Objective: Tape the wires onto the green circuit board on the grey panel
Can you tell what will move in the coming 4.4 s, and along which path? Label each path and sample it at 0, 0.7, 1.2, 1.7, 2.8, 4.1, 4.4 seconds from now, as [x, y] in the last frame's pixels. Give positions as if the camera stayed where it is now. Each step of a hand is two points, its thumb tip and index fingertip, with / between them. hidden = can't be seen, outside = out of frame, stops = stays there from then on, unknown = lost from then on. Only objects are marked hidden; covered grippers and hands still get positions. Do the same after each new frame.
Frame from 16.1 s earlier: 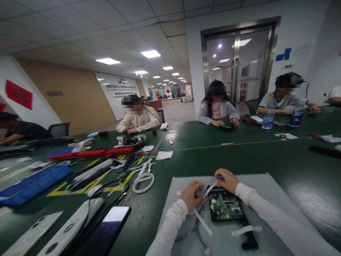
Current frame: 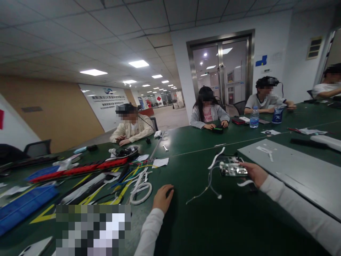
green circuit board in black bracket with wires: [233, 169] [223, 193] stops
white tape strip: [217, 156] [206, 178] [173, 175] [162, 185] [158, 190] stops
white tape strip: [246, 183] [237, 209] [236, 210] [235, 210] [237, 211] [155, 186] [156, 186]
left hand: [173, 190]/[174, 187] [201, 194]/[201, 193] [174, 182]/[174, 182] [156, 201]/[156, 200] [227, 215]/[231, 213] [152, 198]/[152, 196] [152, 198]/[153, 196]
right hand: [241, 165]/[235, 163] [230, 185]/[224, 181] [230, 186]/[226, 183] stops

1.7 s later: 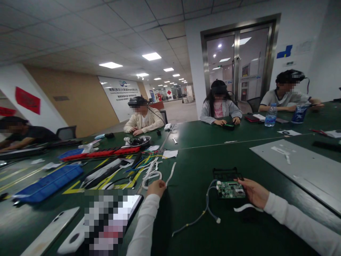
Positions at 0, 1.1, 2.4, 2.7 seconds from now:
white tape strip: [247, 206] [250, 207] [164, 174] [166, 174]
left hand: [165, 187]/[165, 186] [235, 210]/[239, 208] [161, 184]/[161, 183] [162, 184]/[162, 183]

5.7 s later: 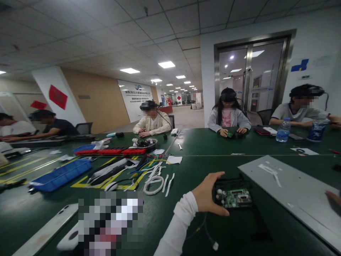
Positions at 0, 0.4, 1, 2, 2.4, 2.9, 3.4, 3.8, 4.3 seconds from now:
green circuit board in black bracket with wires: [234, 197] [203, 176] [196, 182] [238, 212] [235, 212] stops
grey metal panel: hidden [264, 210] [233, 237] [237, 238] stops
white tape strip: [277, 178] [235, 198] [201, 240] [210, 239] [210, 239] [210, 239] [210, 239] [209, 235] [212, 225]
left hand: [226, 219]/[224, 173] [195, 201]/[186, 154] [186, 210]/[175, 155] [235, 242]/[232, 192] [214, 210]/[217, 195] [200, 226]/[207, 227] [200, 227]/[204, 228] [200, 224]/[204, 223] [201, 213]/[209, 210]

